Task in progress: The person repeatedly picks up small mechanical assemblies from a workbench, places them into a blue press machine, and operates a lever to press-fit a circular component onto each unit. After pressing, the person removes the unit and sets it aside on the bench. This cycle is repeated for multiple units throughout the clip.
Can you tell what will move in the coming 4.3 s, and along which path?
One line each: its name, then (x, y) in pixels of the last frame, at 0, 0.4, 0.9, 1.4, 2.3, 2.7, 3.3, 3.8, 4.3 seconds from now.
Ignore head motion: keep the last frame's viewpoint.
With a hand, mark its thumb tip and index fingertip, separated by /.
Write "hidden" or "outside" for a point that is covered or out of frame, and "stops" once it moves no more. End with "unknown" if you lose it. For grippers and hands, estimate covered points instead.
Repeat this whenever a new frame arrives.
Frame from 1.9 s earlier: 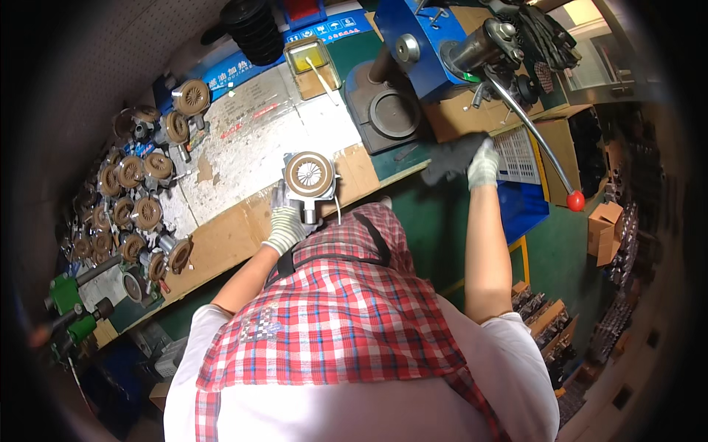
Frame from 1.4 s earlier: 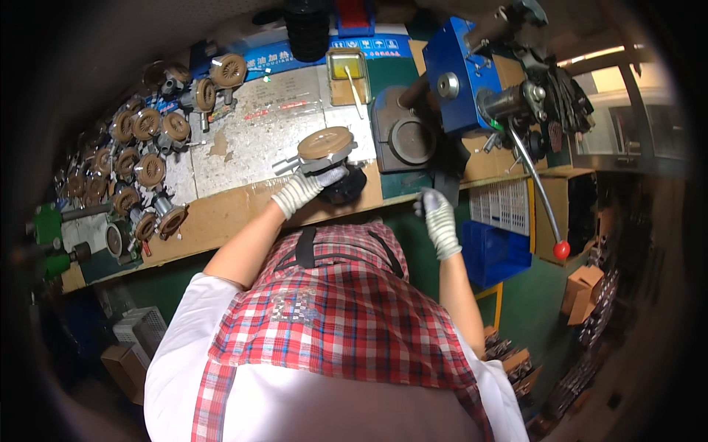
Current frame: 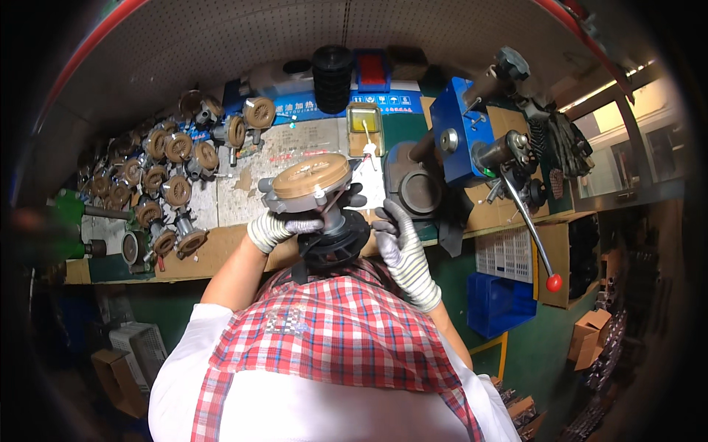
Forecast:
blower motor assembly with black fan: (321, 204) (315, 208) (316, 204) (469, 243) (527, 199) hidden hidden hidden hidden
metal blower motor assembly: (188, 238) (188, 238) (188, 238) (188, 238) (188, 238) (200, 221) (290, 199) (310, 197) (306, 190)
small white brush: (370, 144) (370, 144) (370, 144) (370, 144) (370, 144) (370, 144) (367, 134) (374, 130) (319, 157)
left hand: (319, 230)/(321, 181) (329, 224)/(344, 179) (325, 227)/(335, 179) (419, 242)/(423, 229) (237, 239)/(219, 239) (204, 231)/(191, 221) (300, 250)/(307, 236) (315, 203)/(312, 183) (316, 189)/(314, 190)
right hand: (377, 238)/(388, 202) (379, 227)/(388, 198) (369, 246)/(388, 201) (446, 246)/(459, 230) (510, 196)/(514, 196) (442, 263)/(441, 262) (370, 154)/(377, 151) (374, 148)/(379, 153) (348, 163)/(336, 152)

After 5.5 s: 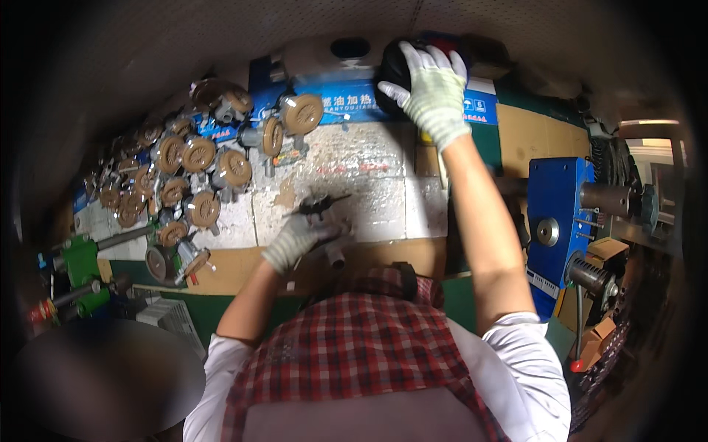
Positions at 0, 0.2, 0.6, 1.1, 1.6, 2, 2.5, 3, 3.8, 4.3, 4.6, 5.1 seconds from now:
metal blower motor assembly: (323, 224) (331, 203) (343, 211) (403, 262) (448, 272) (482, 239) (474, 228) (488, 236) (489, 238) (489, 237) (488, 240) (488, 243)
black plastic fan wheel: (409, 63) (403, 67) (421, 62) (442, 287) (475, 254) (485, 216) (474, 207) (500, 209) (501, 213) stops
left hand: (336, 231)/(333, 228) (344, 216)/(331, 211) (358, 224)/(341, 208) (424, 259)/(416, 230) (465, 277)/(459, 258) (495, 215)/(498, 202) (485, 225)/(487, 198) (496, 230)/(495, 191) (498, 233)/(497, 193) (493, 235)/(491, 196) (495, 237)/(493, 198) (499, 235)/(500, 195)
right hand: (393, 82)/(411, 47) (399, 81)/(397, 48) (437, 67)/(428, 39) (483, 287)/(472, 244) (494, 239)/(484, 229) (502, 210)/(500, 198) (494, 198)/(500, 188) (544, 212)/(528, 205) (529, 285)/(526, 282) (522, 272)/(523, 268) (524, 284)/(523, 279) (530, 284)/(527, 281)

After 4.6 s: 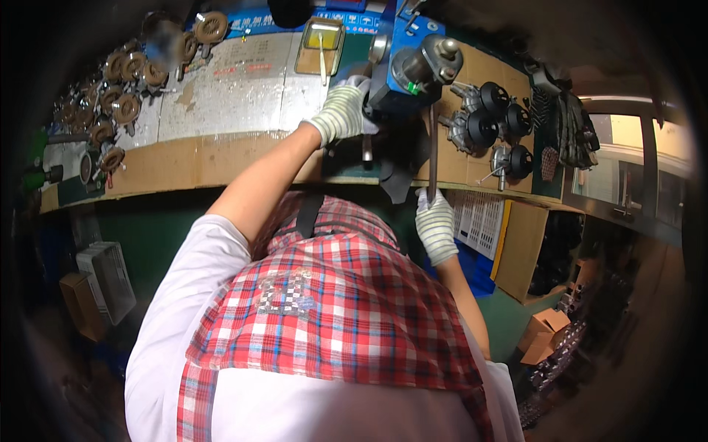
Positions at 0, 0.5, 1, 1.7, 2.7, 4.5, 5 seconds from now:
metal blower motor assembly: (370, 133) (368, 135) (368, 134) (373, 131) (292, 135) (243, 86) (252, 90)
black plastic fan wheel: (378, 108) (381, 106) (380, 106) (381, 106) (293, 113) (249, 129) (259, 131)
left hand: (374, 125)/(369, 84) (378, 122)/(376, 78) (376, 124)/(372, 81) (364, 100)/(362, 97) (285, 120)/(269, 98) (252, 88)/(268, 74) (251, 91)/(269, 80)
right hand: (422, 192)/(424, 192) (429, 190)/(428, 192) (421, 174)/(425, 180) (408, 155)/(413, 151) (288, 124)/(324, 101) (317, 119)/(351, 97) (296, 120)/(336, 88)

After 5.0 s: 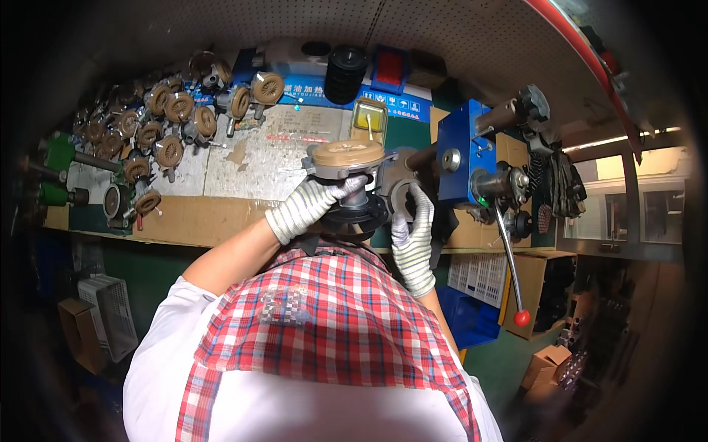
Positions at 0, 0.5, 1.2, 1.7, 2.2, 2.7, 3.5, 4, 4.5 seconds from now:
metal blower motor assembly: (348, 179) (360, 168) (333, 174) (336, 188) (362, 206) (337, 216) (338, 195) (348, 214) (435, 254)
black plastic fan wheel: (355, 217) (374, 203) (348, 211) (349, 226) hidden hidden hidden (388, 234) (453, 264)
left hand: (357, 184)/(357, 170) (373, 195)/(354, 190) (334, 202)/(340, 175) (337, 210)/(344, 183) (350, 213)/(352, 199) (329, 179)/(320, 196) (335, 149)/(343, 170) (357, 154)/(362, 174) (389, 231)/(385, 243)
right hand: (392, 213)/(415, 187) (403, 172)/(382, 173) (376, 182)/(363, 184) (378, 197)/(365, 195) (413, 194)/(393, 197) (363, 179)/(356, 198) (385, 162)/(361, 168) (419, 225)/(411, 207) (473, 264)/(462, 258)

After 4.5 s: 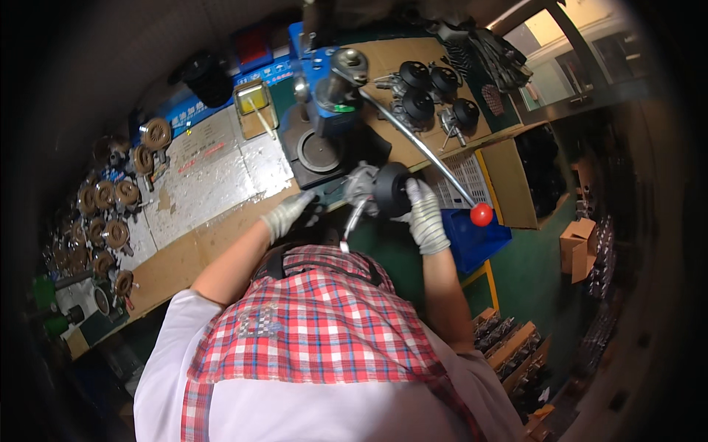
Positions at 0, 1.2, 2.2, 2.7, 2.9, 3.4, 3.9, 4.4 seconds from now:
metal blower motor assembly: (122, 283) (121, 283) (195, 219) stops
metal blower motor assembly: (154, 134) (154, 134) (168, 134) (198, 131) (202, 136) (181, 132) stops
metal blower motor assembly: (140, 161) (140, 161) (140, 161) (139, 157) (153, 153) stops
metal blower motor assembly: (125, 193) (125, 193) (125, 193) (125, 193) (125, 193) (119, 199) (143, 203) (156, 190)
metal blower motor assembly: (115, 234) (115, 234) (115, 234) (115, 234) (115, 234) (119, 235) (146, 250) (144, 244)
left hand: (315, 190)/(321, 203) (125, 288)/(112, 281) (172, 199)/(171, 188) (160, 156)/(154, 142) (170, 158)/(171, 146) (119, 230)/(109, 235) (160, 248)/(153, 238) (108, 272)/(101, 271)
right hand: (412, 179)/(403, 178) (379, 215)/(376, 215) (163, 131)/(176, 122) (199, 136)/(205, 125) (206, 138)/(213, 128) (129, 203)/(129, 190) (153, 197)/(154, 190) (177, 172)/(177, 172)

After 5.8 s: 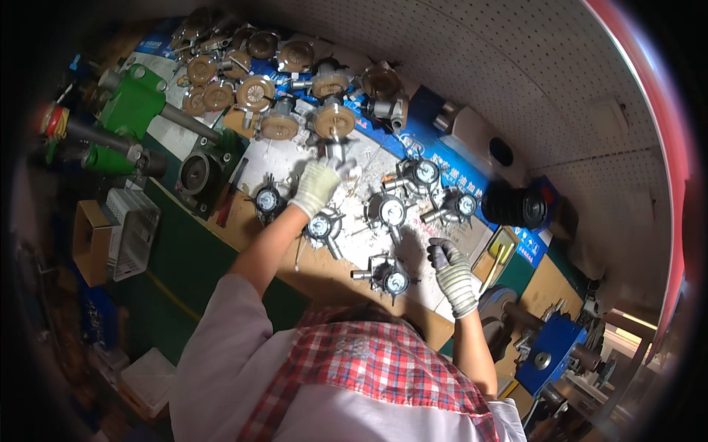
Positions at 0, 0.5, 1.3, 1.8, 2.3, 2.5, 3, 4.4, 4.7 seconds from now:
small white brush: (493, 269) (493, 269) (503, 249) (501, 251) (483, 297) (492, 313) (485, 326) hidden (501, 297)
metal blower motor assembly: (387, 276) (387, 276) (384, 274) (390, 276) (413, 277) (425, 255) (439, 310) (397, 284) (416, 262)
metal blower motor assembly: (333, 157) (349, 161) (362, 180) stops
left hand: (334, 174)/(350, 162) (366, 187)/(370, 164) (368, 285)/(371, 268) (377, 293)/(377, 269) (408, 291)/(416, 256) (413, 266)/(421, 242) (444, 320)/(442, 299) (399, 281)/(400, 281) (408, 284)/(403, 261)
right hand: (435, 249)/(432, 242) (458, 296)/(454, 290) (497, 256)/(499, 259) (498, 260)/(501, 252) (476, 314)/(483, 301) (481, 329)/(489, 317) (482, 347)/(490, 335) (509, 209)/(535, 201) (546, 217)/(556, 207)

